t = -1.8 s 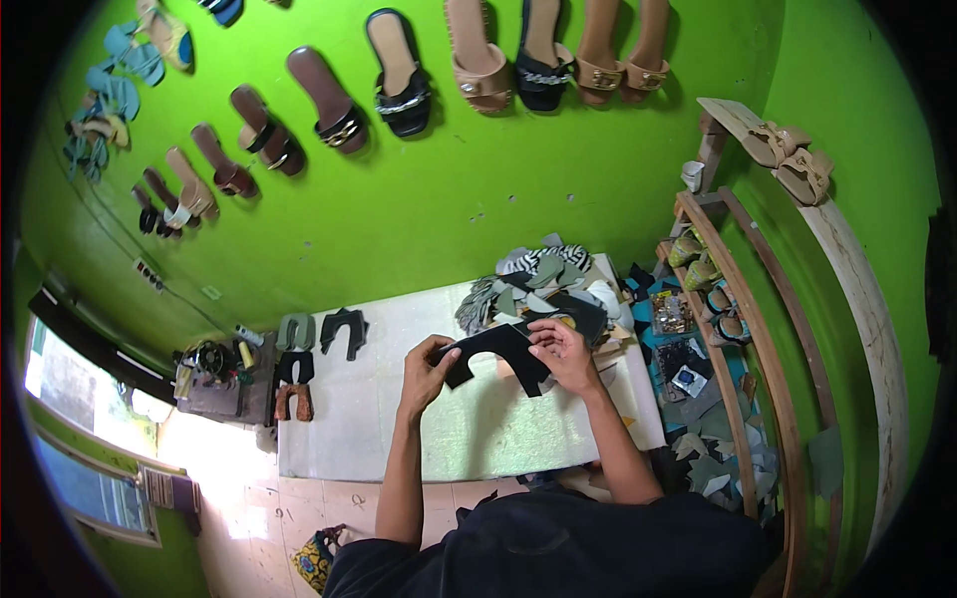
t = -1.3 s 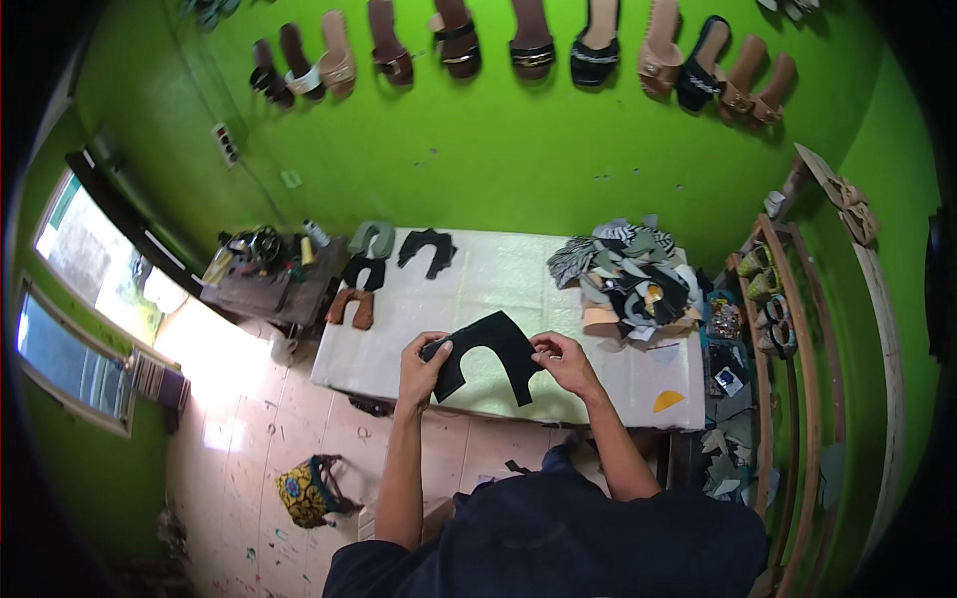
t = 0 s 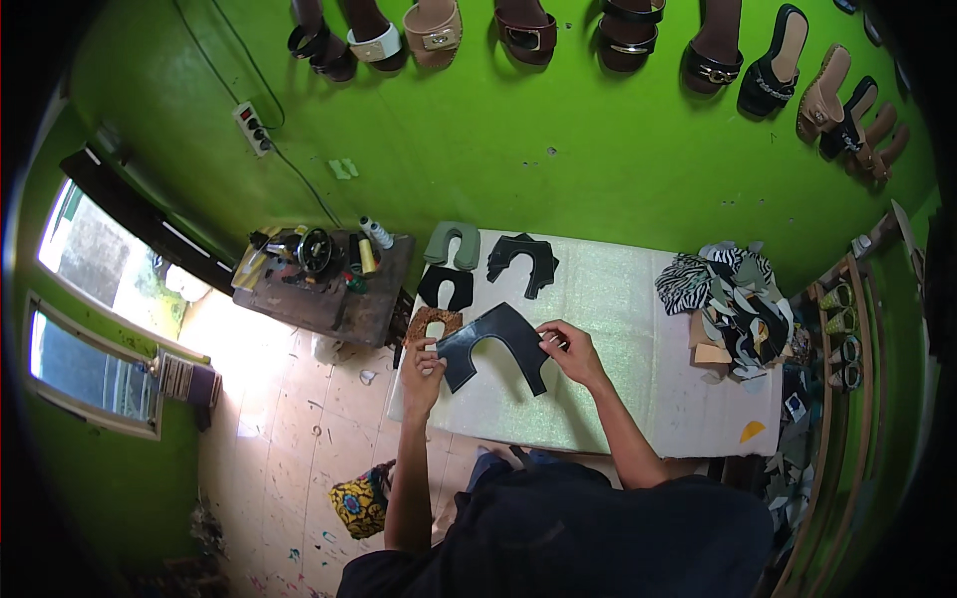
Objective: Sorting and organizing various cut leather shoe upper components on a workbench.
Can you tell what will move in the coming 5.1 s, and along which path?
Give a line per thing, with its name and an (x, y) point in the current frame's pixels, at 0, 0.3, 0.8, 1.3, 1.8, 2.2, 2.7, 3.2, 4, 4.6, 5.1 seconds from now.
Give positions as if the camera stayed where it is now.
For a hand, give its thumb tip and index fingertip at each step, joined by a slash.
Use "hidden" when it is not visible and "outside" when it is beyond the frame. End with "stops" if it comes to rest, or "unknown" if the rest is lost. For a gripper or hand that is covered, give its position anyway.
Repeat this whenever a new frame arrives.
black U-shaped leather piece: (499, 321) (502, 294) (510, 279) (534, 246) stops
left hand: (444, 365)/(433, 344) (445, 326)/(441, 304) (457, 289)/(461, 271) (487, 255)/(492, 241) (495, 255)/(499, 242) (494, 256)/(499, 244) (501, 282)/(506, 269) (495, 276)/(505, 266) (484, 287)/(490, 285) (539, 332)/(553, 330) (657, 404)/(663, 396)
right hand: (543, 346)/(540, 334) (543, 329)/(539, 314) (533, 323)/(532, 306) (554, 282)/(554, 269) (557, 281)/(555, 270) (557, 284)/(558, 273) (533, 293)/(538, 282) (530, 304)/(539, 285) (531, 306)/(555, 297) (611, 395)/(635, 385) (693, 471)/(710, 459)

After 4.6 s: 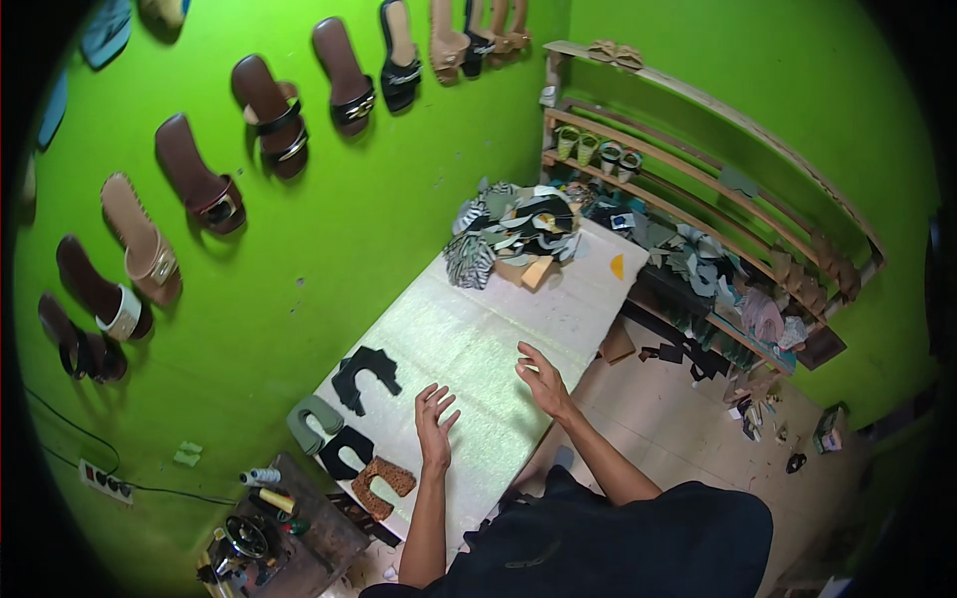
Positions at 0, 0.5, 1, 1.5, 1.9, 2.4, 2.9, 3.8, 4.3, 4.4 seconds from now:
black U-shaped leather piece: hidden (549, 210) (549, 210) (549, 210) (549, 210) (543, 208) (535, 214) (533, 210) (523, 193) (518, 180)
left hand: (431, 399)/(436, 388) (547, 335)/(544, 328) (573, 294)/(569, 291) (539, 262)/(537, 262) (533, 248)/(531, 249) (522, 236)/(514, 242) (528, 251)/(516, 245) (537, 249)/(519, 239) (532, 212)/(509, 197) (531, 203)/(516, 192)
right hand: (518, 369)/(522, 346) (621, 328)/(619, 311) (638, 292)/(634, 279) (607, 249)/(602, 237) (590, 232)/(586, 223) (566, 219)/(564, 210) (556, 224)/(558, 215) (556, 217)/(559, 209) (553, 218)/(553, 210) (550, 214)/(547, 211)

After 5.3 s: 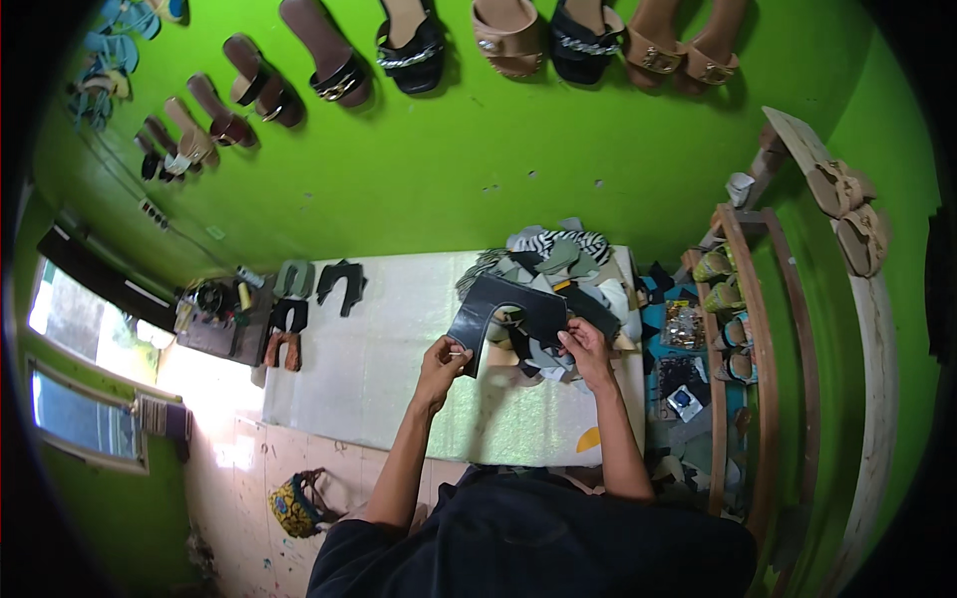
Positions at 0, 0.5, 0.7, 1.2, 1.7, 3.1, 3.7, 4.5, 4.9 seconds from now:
black U-shaped leather piece: (513, 295) (425, 354) (394, 379) (349, 392) (340, 348) (405, 263) stops
left hand: (470, 353)/(464, 348) (397, 409)/(391, 406) (373, 429)/(368, 426) (334, 433)/(330, 428) (317, 383)/(316, 378) (378, 288)/(377, 285) (384, 304)/(380, 291) (356, 328)/(371, 324) (369, 362)/(387, 360)
right hand: (561, 334)/(561, 330) (481, 378)/(482, 365) (451, 400)/(451, 386) (406, 415)/(407, 404) (388, 382)/(390, 374) (435, 299)/(437, 292) (436, 305)/(439, 297) (411, 348)/(432, 339) (433, 411)/(459, 405)

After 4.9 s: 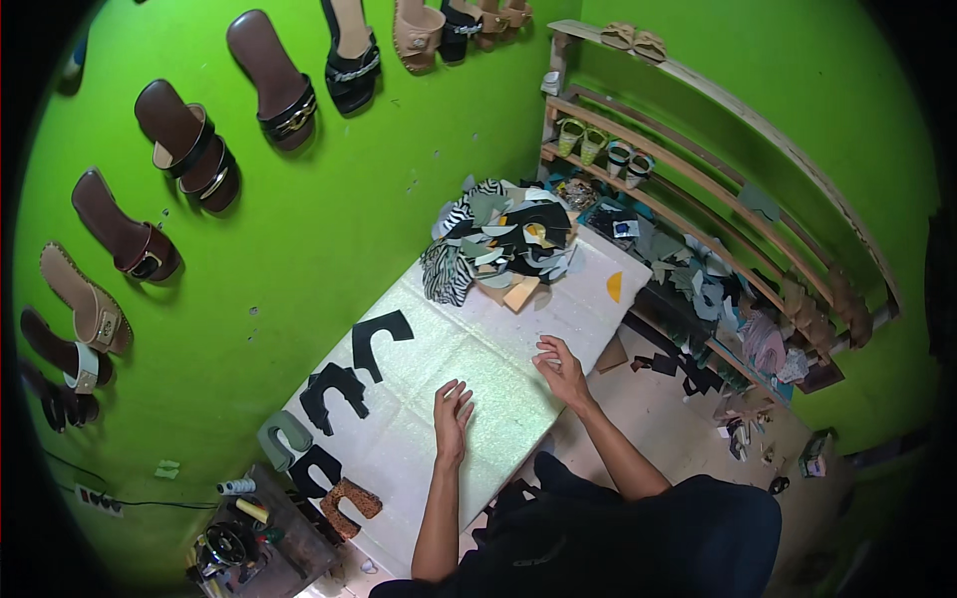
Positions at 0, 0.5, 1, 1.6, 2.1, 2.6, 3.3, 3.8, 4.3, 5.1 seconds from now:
black U-shaped leather piece: (543, 217) (543, 217) (543, 217) (543, 217) (529, 219) (518, 175) (492, 290) (454, 384) (427, 387) (377, 325)
left hand: (451, 393)/(456, 383) (541, 358)/(534, 352) (559, 318)/(552, 314) (505, 265)/(502, 264) (519, 261)/(501, 252) (505, 235)/(483, 225) (497, 365)/(492, 366) (463, 455)/(454, 454) (435, 456)/(424, 449) (376, 391)/(371, 384)
right hand: (535, 362)/(542, 341) (608, 338)/(612, 319) (619, 296)/(619, 281) (579, 246)/(578, 235) (556, 237)/(560, 225) (559, 201)/(556, 196) (532, 301)/(524, 290) (507, 376)/(485, 355) (486, 384)/(467, 360) (425, 340)/(423, 334)

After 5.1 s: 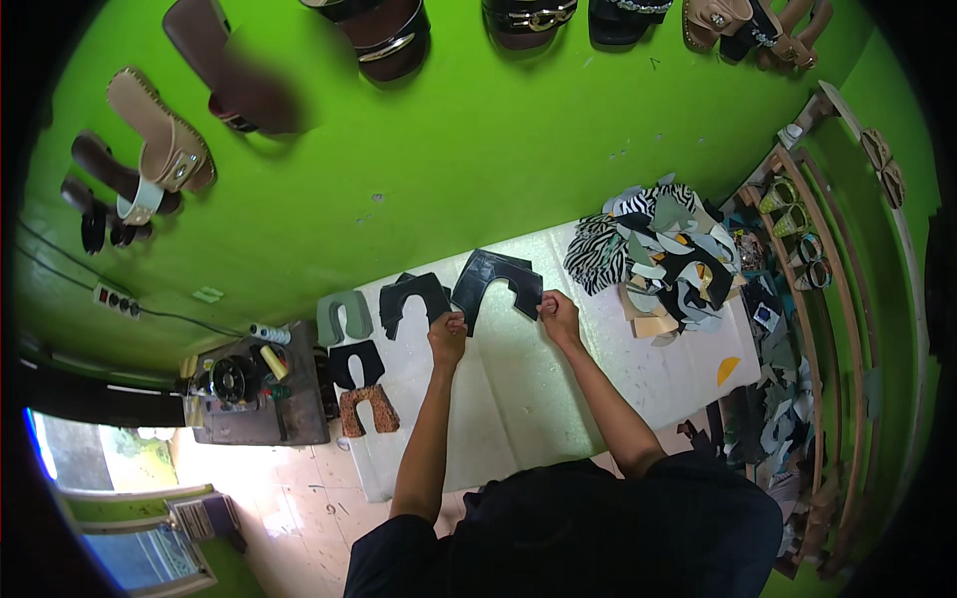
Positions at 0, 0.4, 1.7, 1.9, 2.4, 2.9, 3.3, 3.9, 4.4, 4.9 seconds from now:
black U-shaped leather piece: (709, 263) (709, 263) (709, 263) (709, 263) (709, 263) (709, 263) (709, 263) (696, 261) (697, 255) (732, 215)
left hand: (463, 326)/(461, 316) (464, 309)/(464, 302) (502, 356)/(505, 347) (526, 371)/(530, 361) (624, 391)/(623, 377) (669, 373)/(665, 361) (665, 315)/(663, 310) (664, 268)/(652, 258) (655, 271)/(650, 253) (684, 229)/(677, 222)
right hand: (540, 307)/(541, 300) (537, 295)/(537, 287) (569, 348)/(585, 328) (600, 377)/(619, 358) (683, 405)/(700, 388) (718, 382)/(729, 367) (727, 334)/(735, 321) (707, 295)/(718, 285) (710, 287)/(718, 272) (752, 257)/(759, 239)

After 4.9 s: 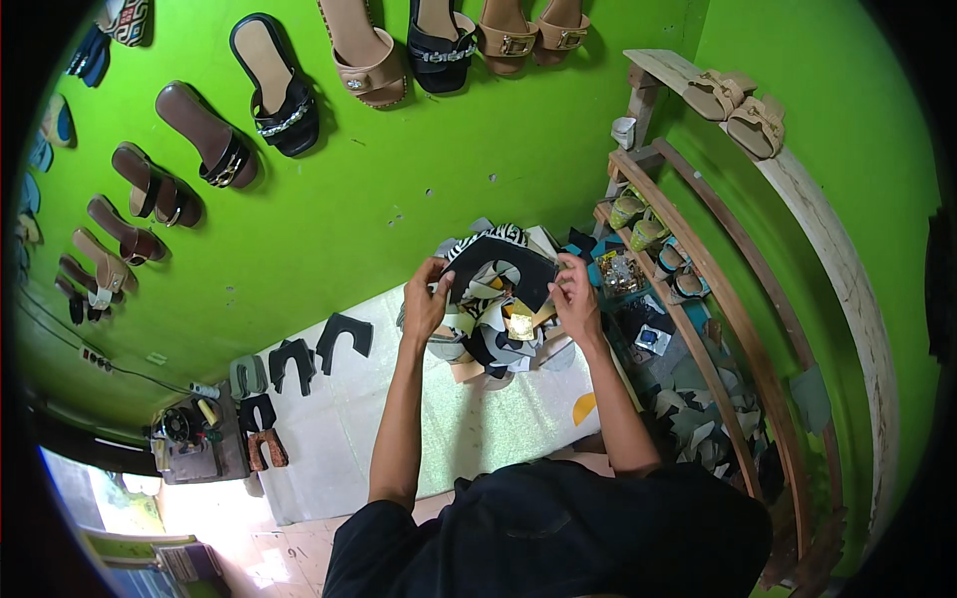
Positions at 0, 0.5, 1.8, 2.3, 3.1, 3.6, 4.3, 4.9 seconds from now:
black U-shaped leather piece: (499, 250) (456, 353) (328, 409) (329, 364) (350, 322) (345, 324) (336, 334) (336, 334)
left hand: (453, 276)/(448, 271) (416, 399)/(405, 383) (311, 442)/(306, 432) (308, 396)/(303, 384) (329, 350)/(326, 344) (326, 352)/(322, 344) (308, 400)/(319, 390) (326, 428)/(337, 415)
right hand: (553, 287)/(561, 264) (504, 364)/(497, 347) (376, 426)/(367, 410) (369, 382)/(363, 366) (381, 337)/(377, 323) (378, 335)/(376, 317) (360, 408)/(382, 389) (383, 445)/(408, 428)

